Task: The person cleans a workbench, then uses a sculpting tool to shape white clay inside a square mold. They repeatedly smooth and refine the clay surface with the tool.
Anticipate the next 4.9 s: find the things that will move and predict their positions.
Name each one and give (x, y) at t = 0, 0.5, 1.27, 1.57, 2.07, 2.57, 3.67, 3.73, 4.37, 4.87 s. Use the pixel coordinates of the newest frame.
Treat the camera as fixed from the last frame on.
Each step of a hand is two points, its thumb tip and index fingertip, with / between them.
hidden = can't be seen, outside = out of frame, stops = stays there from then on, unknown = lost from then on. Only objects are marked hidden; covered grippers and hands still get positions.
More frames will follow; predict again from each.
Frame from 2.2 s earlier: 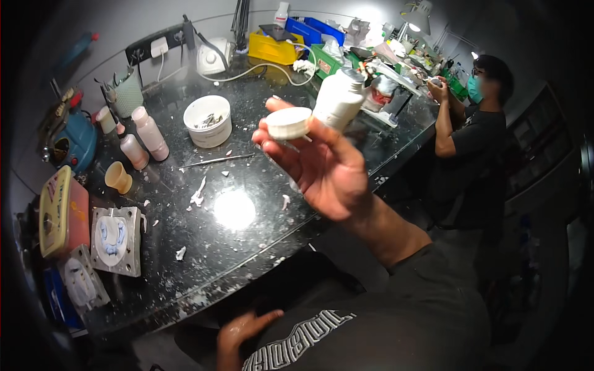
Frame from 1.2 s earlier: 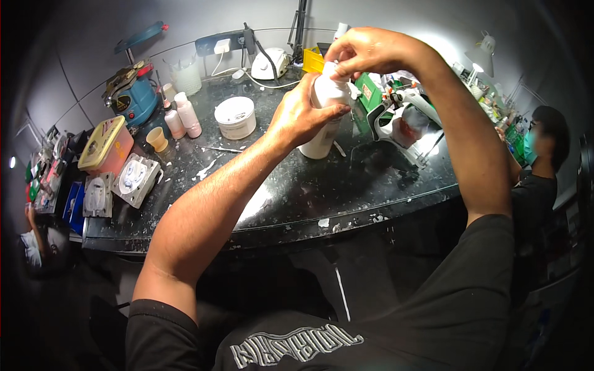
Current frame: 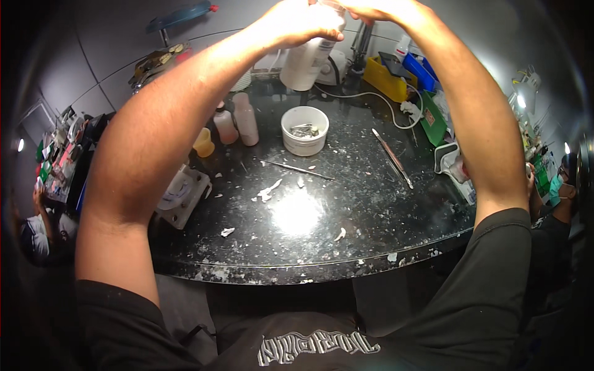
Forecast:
white bottle cap: (330, 7) (228, 13) (197, 52) (201, 51) (202, 51) (194, 52) stops
large white bottle: (309, 54) (227, 52) (205, 88) (207, 86) (210, 86) (208, 83) (202, 82) stops
tall pink powder bottle: (245, 120) (245, 120) (245, 120) (245, 120) (245, 120) (256, 106) (240, 77) stops
small pink nozzle bottle: (225, 126) (225, 126) (225, 126) (225, 126) (225, 126) (225, 126) (213, 114) (220, 109) (230, 102) (227, 93)
round white tub: (304, 131) (304, 131) (304, 131) (304, 131) (304, 131) (304, 131) (271, 88) (269, 84) (265, 81) (265, 81)
small yellow cup: (203, 143) (203, 143) (203, 143) (203, 143) (203, 143) (203, 143) (203, 143) (203, 143) (200, 133) (191, 114)
left hand: (329, 38)/(343, 25) (242, 39)/(231, 15) (213, 73)/(193, 50) (221, 72)/(204, 51) (222, 70)/(197, 53) (213, 98)/(194, 91) (219, 113)/(209, 99) (223, 109)/(213, 95) (198, 142)/(191, 123) (188, 115)/(183, 111)
right hand: (318, 1)/(335, 14) (217, 7)/(255, 7) (188, 56)/(205, 46) (192, 54)/(211, 43) (196, 44)/(219, 40) (258, 110)/(256, 94) (270, 98)/(270, 64) (265, 92)/(268, 61) (219, 97)/(237, 86) (269, 148)/(278, 138)

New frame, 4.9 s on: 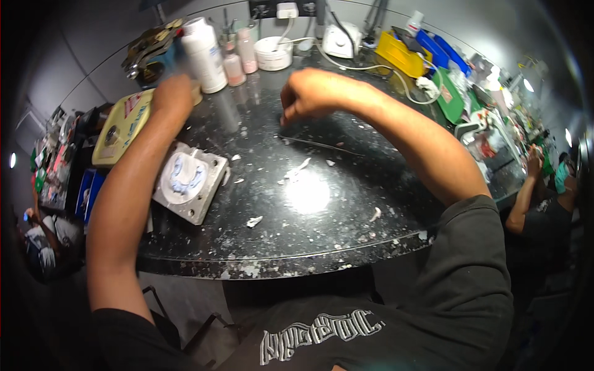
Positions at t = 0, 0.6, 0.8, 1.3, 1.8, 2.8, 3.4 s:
thin metal sculpting tool: (323, 146) (413, 106) (421, 122) (423, 122) (419, 127) (406, 141) hidden
wooden-handled wax knife: (416, 135) (416, 135) (416, 135) (403, 107) (409, 114) (392, 138) hidden
square metal mold with blue dental cast: (189, 181) (189, 181) (189, 181) (189, 181) (189, 181) (179, 123) (202, 152)
left hand: (190, 94)/(184, 91) (299, 285)/(309, 215) (306, 266)/(316, 193) (381, 256)/(392, 194) (349, 109)/(331, 77) (196, 149)/(195, 51) (204, 195)/(225, 110)
right hand: (287, 124)/(294, 113) (389, 113)/(400, 109) (406, 131)/(418, 127) (406, 108)/(407, 112) (407, 121)/(406, 113) (222, 149)/(224, 118) (303, 118)/(296, 93)

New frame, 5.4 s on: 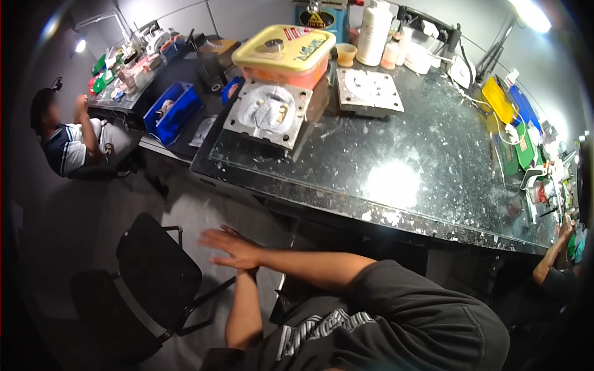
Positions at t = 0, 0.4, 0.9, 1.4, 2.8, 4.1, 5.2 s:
square metal mold with blue dental cast: (369, 91) (369, 91) (369, 91) (369, 91) (369, 91) (385, 105) (407, 107)
square metal mold with white dental cast: (203, 131) (203, 131) (203, 131) (218, 122) (480, 165) (488, 178) (486, 179)
left hand: (217, 244)/(222, 221) (255, 243)/(257, 241) (181, 138)/(186, 141) (216, 107)/(217, 113) (419, 122)/(417, 124) (412, 104)/(355, 82) (267, 196)/(255, 174)
right hand: (217, 249)/(209, 230) (284, 258)/(283, 251) (298, 262)/(287, 234) (405, 237)/(413, 222) (451, 198)/(484, 149) (475, 207)/(496, 154) (517, 186)/(527, 158)

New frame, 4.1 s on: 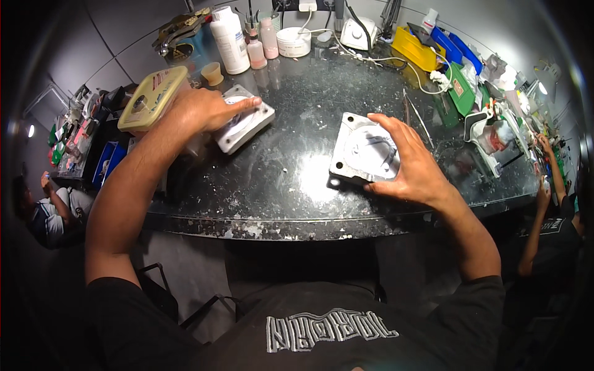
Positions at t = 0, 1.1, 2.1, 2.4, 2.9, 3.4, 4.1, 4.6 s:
square metal mold with embedded teeth: hidden (103, 212) (154, 179) (117, 214) (110, 123) (346, 77) (356, 87) (359, 85)
left hand: (260, 106)/(215, 106) (142, 244)/(129, 232) (151, 193)/(158, 196) (109, 231)/(113, 234) (76, 171)/(86, 152) (315, 64)/(318, 72) (329, 77)/(330, 87) (197, 133)/(182, 82)
right hand: (373, 184)/(373, 115) (434, 137)/(442, 98) (454, 156)/(462, 133) (450, 162)/(456, 139) (415, 171)/(429, 146) (413, 185)/(426, 160) (425, 206)/(430, 189) (381, 250)/(381, 243)

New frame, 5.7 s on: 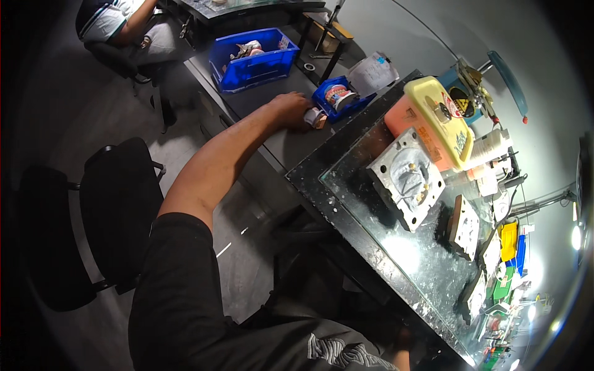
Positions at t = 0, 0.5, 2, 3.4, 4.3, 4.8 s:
thin metal sculpting tool: hidden hidden (481, 290) (489, 301) (486, 292) (486, 292)
square metal mold with white dental cast: (476, 296) (476, 296) (476, 296) (470, 305) (465, 303) (468, 296)
left hand: (307, 129)/(307, 113) (296, 130)/(300, 114) (464, 301)/(497, 279) (436, 324)/(478, 278) (432, 317)/(473, 277) (439, 313)/(473, 266)
right hand: (405, 320)/(407, 318) (404, 306)/(406, 304) (484, 282)/(484, 283) (484, 303)/(484, 297) (490, 274)/(492, 279) (472, 325)/(477, 316)

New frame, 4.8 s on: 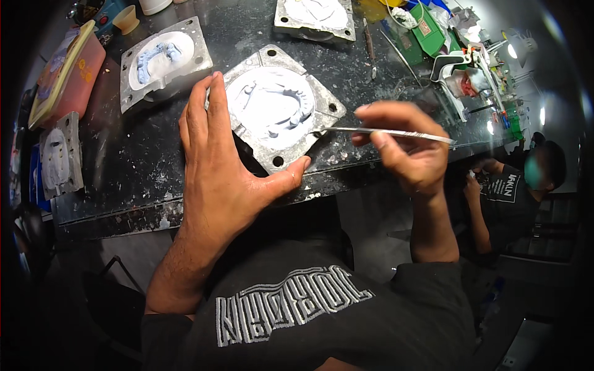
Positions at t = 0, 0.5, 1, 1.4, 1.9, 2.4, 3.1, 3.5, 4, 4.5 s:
thin metal sculpting tool: (388, 133) (369, 163) (365, 170) (358, 167) (370, 163) (381, 145) (375, 106) (376, 101) (367, 89) (364, 90)
left hand: (288, 164)/(220, 72) (283, 163)/(222, 71) (281, 160)/(226, 70) (277, 155)/(226, 67) (277, 159)/(228, 69) (278, 161)/(227, 69) (280, 164)/(231, 67) unknown
right hand: (375, 134)/(368, 112) (350, 148)/(345, 139) (340, 153)/(340, 140) (334, 149)/(334, 132) (342, 149)/(341, 133) (346, 141)/(344, 126) (353, 114)/(344, 110) (352, 115)/(348, 113) (353, 98)/(346, 101) (352, 96)/(347, 101)

